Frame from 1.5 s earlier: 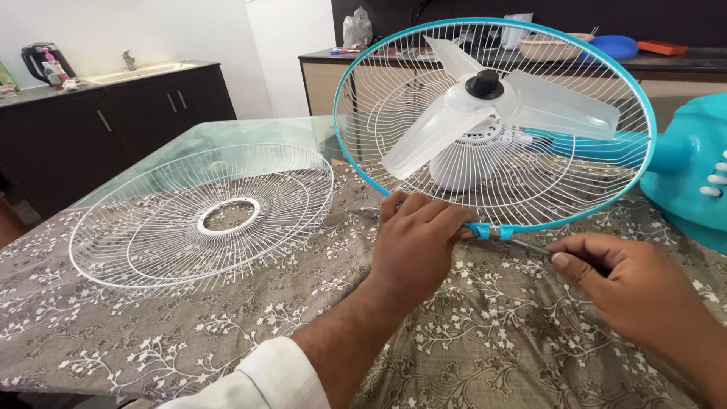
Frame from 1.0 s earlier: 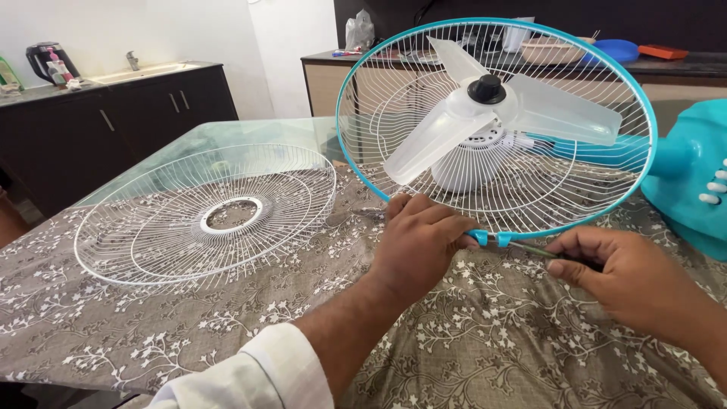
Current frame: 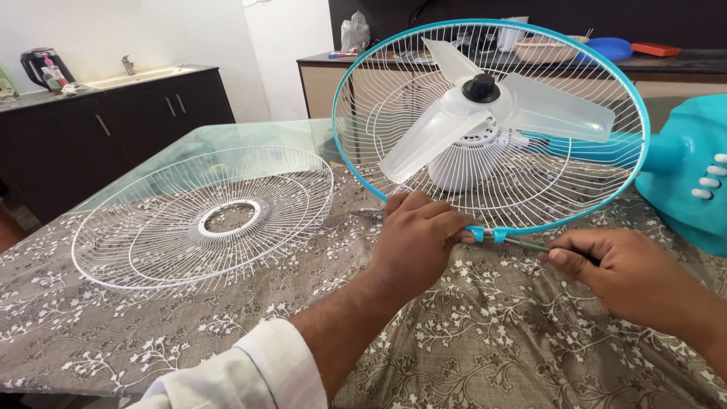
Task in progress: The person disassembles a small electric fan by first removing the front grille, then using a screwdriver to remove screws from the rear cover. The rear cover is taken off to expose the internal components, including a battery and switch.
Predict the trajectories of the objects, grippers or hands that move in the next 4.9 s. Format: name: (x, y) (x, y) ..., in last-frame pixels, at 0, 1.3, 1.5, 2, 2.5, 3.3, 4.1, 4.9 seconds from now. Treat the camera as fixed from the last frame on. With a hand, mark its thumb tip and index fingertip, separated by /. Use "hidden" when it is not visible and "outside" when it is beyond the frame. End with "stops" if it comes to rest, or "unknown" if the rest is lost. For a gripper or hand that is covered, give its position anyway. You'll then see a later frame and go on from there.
white wire front grille: (228, 218) (228, 218) (228, 218) (228, 218) (227, 214) hidden (530, 35) (486, 87)
green screwdriver: (553, 250) (562, 257) (556, 271) (576, 284) (574, 286) (584, 278) stops
left hand: (470, 235)/(471, 224) (477, 245)/(476, 238) (481, 267)/(474, 258) (466, 266)/(452, 262) (278, 249)/(277, 250) (201, 25)/(229, 72) (360, 114)/(344, 130) (365, 141)/(329, 155)
right hand: (547, 256)/(563, 276) (559, 270)/(568, 265) (552, 286)/(559, 283) (579, 300)/(580, 287) (585, 281)/(592, 267) (566, 197)/(563, 192) (692, 104)/(673, 118) (607, 141)/(640, 136)

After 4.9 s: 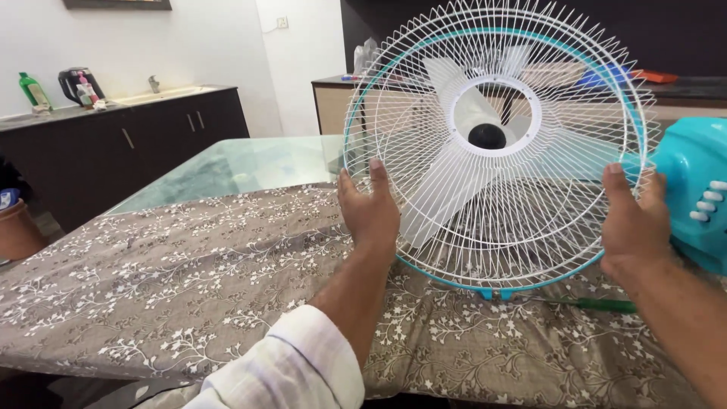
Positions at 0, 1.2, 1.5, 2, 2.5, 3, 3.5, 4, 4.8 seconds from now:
turquoise table fan: (534, 161) (534, 161) (534, 161) (534, 161) (543, 159) (546, 166) (549, 159) (537, 159) (536, 160)
white wire front grille: (495, 116) (497, 120) (495, 111) (495, 118) (500, 120) (503, 110) (504, 96) (495, 119) (493, 122)
left hand: (377, 161)/(341, 174) (379, 113)/(342, 110) (378, 108)/(351, 96) (379, 116)/(355, 102) (378, 166)/(356, 176) (382, 164)/(380, 182) (399, 160)/(374, 168) (399, 200)/(380, 198) (401, 183)/(346, 189)
right hand: (613, 166)/(647, 163) (635, 96)/(609, 104) (621, 97)/(613, 99) (619, 101)/(610, 107) (643, 161)/(608, 168) (637, 163)/(599, 168) (644, 159)/(602, 173) (609, 188)/(579, 194) (617, 185)/(595, 178)

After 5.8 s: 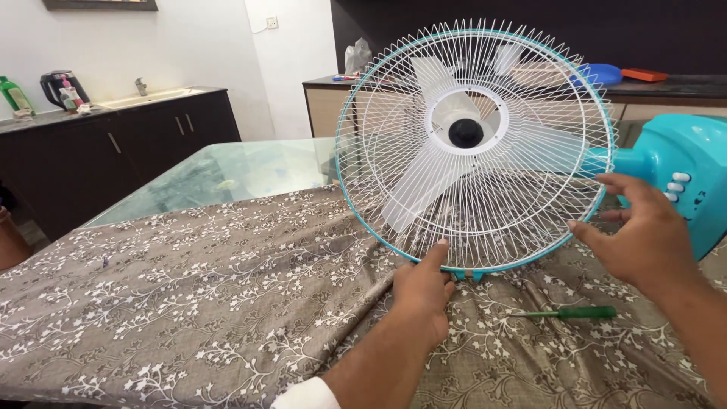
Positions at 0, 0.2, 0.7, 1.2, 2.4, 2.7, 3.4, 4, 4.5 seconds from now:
white wire front grille: (467, 119) (466, 120) (467, 118) (470, 118) (473, 98) stops
green screwdriver: (563, 312) (563, 312) (563, 312) (563, 312) (528, 282) (531, 277) stops
left hand: (443, 242)/(430, 259) (443, 244)/(433, 258) (448, 249)/(435, 262) (445, 249)/(438, 257) (447, 249)/(436, 239) (445, 250)/(441, 246) (448, 248)/(440, 248) (453, 253)/(443, 250) (457, 256)/(442, 248)
right hand: (572, 227)/(605, 178) (573, 226)/(593, 200) (575, 224)/(594, 206) (577, 226)/(601, 210) (525, 285)/(530, 285) (528, 278)/(531, 278) (527, 274)/(537, 265) (528, 280)/(535, 278) (532, 271)/(539, 286)

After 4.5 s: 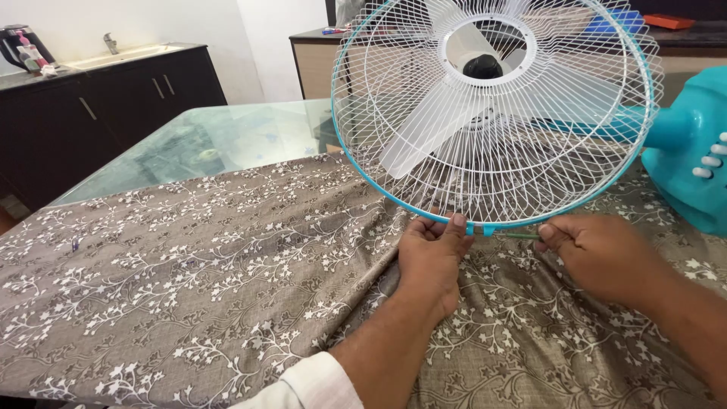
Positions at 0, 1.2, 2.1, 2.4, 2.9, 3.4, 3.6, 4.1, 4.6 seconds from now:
white wire front grille: (487, 49) (488, 47) (488, 51) (485, 50) (484, 50) (486, 47) (487, 48) (486, 57) (483, 65)
green screwdriver: (545, 237) (547, 234) (545, 241) (543, 231) (544, 229) (541, 240) (540, 237) (550, 246) (597, 257)
left hand: (461, 218)/(445, 210) (466, 216)/(453, 215) (462, 214)/(452, 215) (460, 213)/(452, 215) (460, 213)/(451, 215) (459, 211)/(450, 213) (458, 211)/(451, 215) (463, 223)/(463, 230) (461, 231)/(459, 248)
right hand: (538, 233)/(544, 248) (548, 235)/(551, 235) (538, 251)/(548, 239) (541, 232)/(537, 223) (541, 226)/(545, 223) (531, 249)/(541, 240) (529, 243)/(539, 236) (541, 249)/(547, 249) (599, 270)/(602, 263)

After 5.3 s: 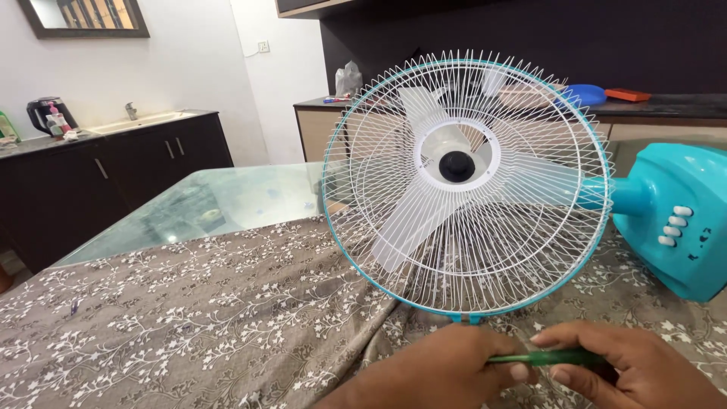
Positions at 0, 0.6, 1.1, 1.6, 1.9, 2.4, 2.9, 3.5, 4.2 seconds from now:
turquoise table fan: (505, 186) (505, 186) (505, 186) (517, 186) (504, 184) (504, 183) (505, 184) (521, 210) (517, 208)
white wire front grille: (457, 155) (457, 155) (457, 155) (467, 151) (441, 138) (412, 142) (420, 147) (404, 146) (407, 142)
green screwdriver: (543, 358) (256, 290) (276, 309) stops
left hand: (531, 374)/(525, 373) (251, 303)/(244, 305) (331, 262)/(298, 252) (391, 237)/(368, 256) (352, 208)/(346, 223) (334, 197)/(338, 216) (422, 242)/(364, 238) (421, 267)/(343, 223) (414, 255)/(350, 214)
right hand: (553, 373)/(542, 338) (657, 284)/(659, 262) unknown

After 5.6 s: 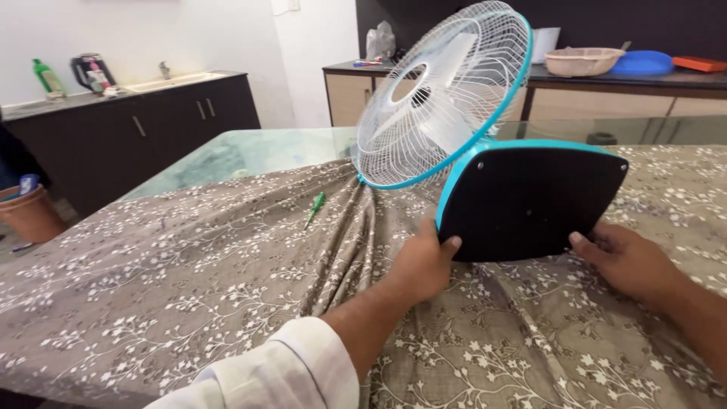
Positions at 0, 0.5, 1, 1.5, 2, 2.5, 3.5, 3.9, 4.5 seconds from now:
green screwdriver: (315, 209) (315, 209) (312, 208) (312, 207) (324, 210) (451, 263) (529, 243) (509, 214) (513, 214)
left hand: (457, 239)/(440, 228) (330, 218)/(331, 201) (302, 220)/(296, 226) (300, 216)/(278, 220) (308, 228)/(293, 229) (405, 256)/(401, 256) (477, 180)/(469, 144) (474, 174)/(470, 145) (476, 171)/(471, 152)
right hand: (570, 242)/(575, 235) (577, 247)/(592, 244) (555, 295)/(567, 275) (557, 292)/(570, 272) (560, 294)/(570, 280) (580, 257)/(576, 259) (541, 253)/(526, 270) (519, 217)/(496, 232) (530, 210)/(509, 234)

